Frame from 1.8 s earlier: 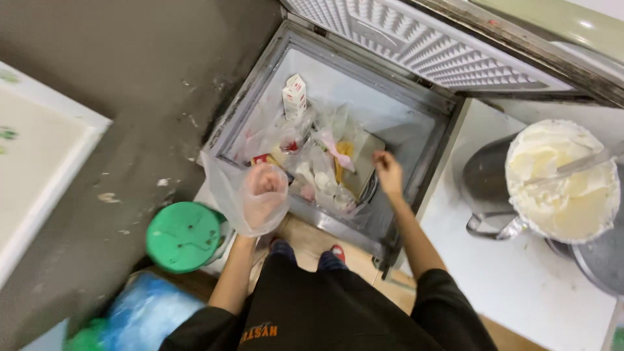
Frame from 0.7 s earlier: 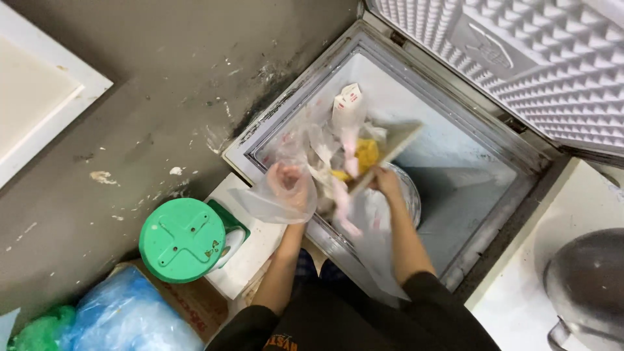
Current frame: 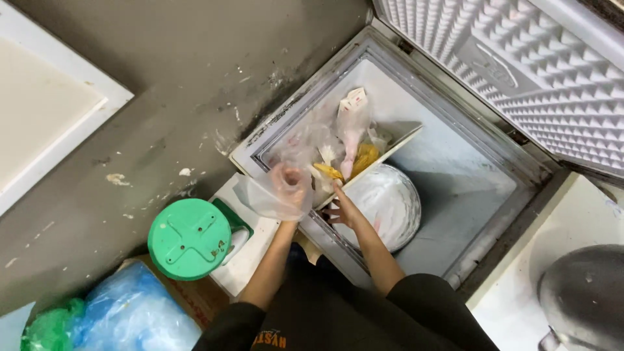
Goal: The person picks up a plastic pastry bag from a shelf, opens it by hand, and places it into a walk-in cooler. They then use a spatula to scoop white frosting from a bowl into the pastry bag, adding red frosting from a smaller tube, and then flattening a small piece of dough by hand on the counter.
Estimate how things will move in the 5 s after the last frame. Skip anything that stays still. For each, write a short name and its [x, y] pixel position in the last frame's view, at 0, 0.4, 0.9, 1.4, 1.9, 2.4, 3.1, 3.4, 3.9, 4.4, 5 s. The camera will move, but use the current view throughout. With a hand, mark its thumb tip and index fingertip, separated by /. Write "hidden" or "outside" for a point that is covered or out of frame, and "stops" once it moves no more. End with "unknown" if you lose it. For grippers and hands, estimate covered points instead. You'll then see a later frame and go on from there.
clear plastic pastry bag: [277, 195] [338, 182] [342, 183] [349, 186] [346, 185] [344, 180] [341, 181] [344, 183] [344, 183] [338, 180] [330, 181]
pink rubber spatula: hidden hidden [372, 227] [372, 227] [372, 227] [370, 229] hidden hidden hidden [396, 196] [434, 228]
grey-beige flat tray: [371, 165] [371, 152] [380, 155] [373, 154] [374, 160] [373, 154] stops
left hand: [305, 179]/[287, 165] [338, 200]/[345, 190] [329, 200]/[330, 198] [344, 207]/[347, 205] [340, 203]/[343, 202] [340, 203]/[346, 202] [343, 200]/[348, 197] [341, 198]/[343, 193] [341, 199]/[343, 193] [344, 203]/[350, 195] [341, 210]/[344, 195]
right hand: [338, 185]/[331, 190] [340, 198]/[334, 191] [377, 215]/[380, 213] [333, 188]/[333, 185] [351, 206]/[350, 204] [366, 230]/[374, 228] [375, 204]/[375, 207] [356, 192]/[353, 194] [357, 201]/[360, 205] [400, 207]/[394, 215] [438, 253]/[435, 254]

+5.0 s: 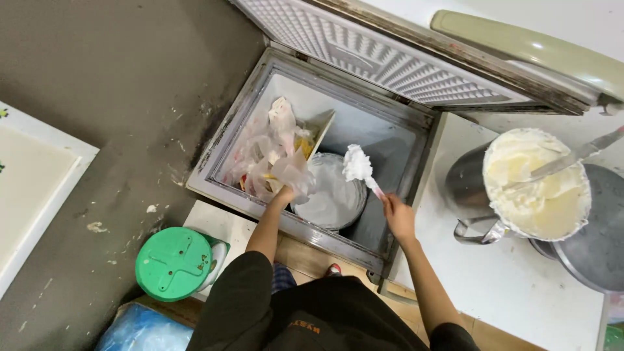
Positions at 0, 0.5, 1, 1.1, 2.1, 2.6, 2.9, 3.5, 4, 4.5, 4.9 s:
clear plastic pastry bag: [293, 175] [298, 182] [368, 216] [371, 221] [407, 243] [413, 251] [399, 249] [333, 246] [353, 242] [386, 241] [372, 241]
pink rubber spatula: [368, 177] [473, 226] [493, 249] [497, 255] [546, 276] [597, 240] [587, 229] [575, 225] [600, 229] [611, 293] [606, 239]
grey-beige flat tray: [316, 141] [318, 149] [343, 187] stops
left hand: [309, 196]/[308, 184] [315, 204]/[316, 188] [405, 231]/[400, 194] [414, 233]/[405, 194] [436, 262]/[436, 233] [432, 271]/[437, 241] [415, 271]/[419, 240] [344, 261]/[350, 230] [362, 258]/[371, 230] [392, 254]/[402, 228] [381, 258]/[390, 231]
right hand: [386, 198]/[385, 200] [469, 266]/[467, 253] [479, 281]/[478, 267] [479, 282]/[482, 268] [545, 303]/[527, 296] outside [588, 233]/[590, 220] [577, 235]/[588, 237] [595, 271]/[592, 245] outside/[613, 319] [599, 281]/[587, 276]

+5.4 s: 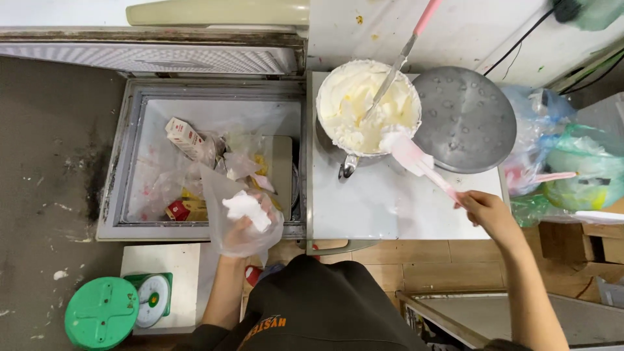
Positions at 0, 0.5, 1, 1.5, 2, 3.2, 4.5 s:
clear plastic pastry bag: [241, 213] [199, 221] [75, 264] [72, 261] [86, 230] hidden hidden
pink rubber spatula: [427, 170] [355, 211] [276, 183] hidden hidden hidden hidden
left hand: [251, 225]/[260, 197] [208, 232]/[217, 202] [90, 272]/[104, 239] [83, 263]/[89, 239] [93, 228]/[98, 212] unknown
right hand: [462, 197]/[456, 208] [392, 224]/[380, 211] [282, 177]/[286, 177] [272, 173]/[278, 170] [242, 167]/[248, 154] [178, 167]/[176, 163] [200, 168]/[203, 167]

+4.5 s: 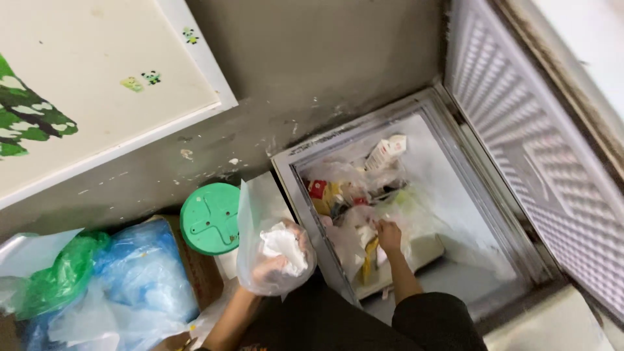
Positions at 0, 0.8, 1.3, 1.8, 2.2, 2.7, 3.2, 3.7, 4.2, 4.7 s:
clear plastic pastry bag: hidden [244, 324] [240, 346] outside outside outside outside [229, 336] [174, 274] [190, 289]
red frosting piping bag: hidden [404, 305] outside outside outside outside outside outside [410, 288] [404, 280]
right hand: [374, 218]/[377, 219] [461, 298]/[454, 294] outside outside outside outside outside outside [403, 273]/[403, 280] [389, 240]/[400, 241]

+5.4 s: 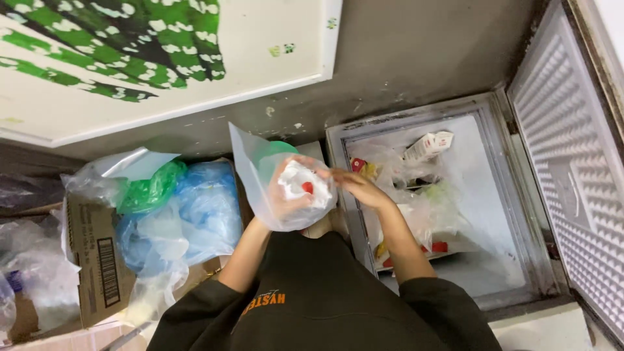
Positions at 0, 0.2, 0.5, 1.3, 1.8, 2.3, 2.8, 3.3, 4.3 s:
clear plastic pastry bag: [287, 183] [283, 170] [326, 174] outside outside outside outside outside outside
left hand: [313, 198]/[309, 161] [304, 197]/[315, 161] [324, 202]/[349, 176] outside outside outside outside outside outside
right hand: [338, 180]/[329, 173] [366, 171]/[345, 155] [487, 282]/[476, 225] outside outside outside outside outside outside

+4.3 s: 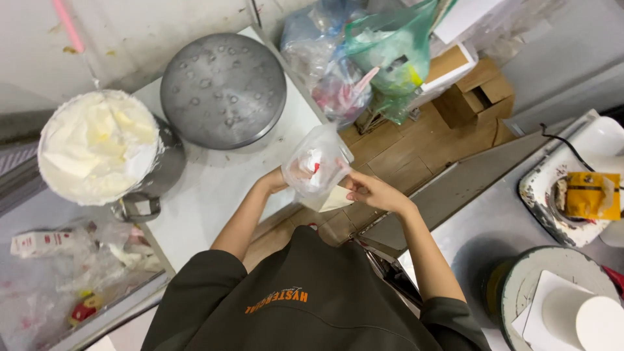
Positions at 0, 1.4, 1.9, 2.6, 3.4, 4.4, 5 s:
clear plastic pastry bag: [314, 168] [272, 139] stops
beige paper napkin: [334, 198] [393, 192] [428, 178] [390, 161] [414, 177] [424, 226] [399, 172]
left hand: [311, 176]/[318, 160] [379, 178]/[384, 186] [402, 192]/[423, 177] [373, 163]/[378, 156] [395, 188]/[414, 166] [414, 226]/[430, 221] [395, 171]/[413, 167]
right hand: [349, 199]/[340, 168] [415, 183]/[410, 174] [499, 204]/[472, 154] [552, 230]/[541, 173] [459, 201]/[407, 173] [507, 212]/[492, 155] [471, 203]/[421, 158]

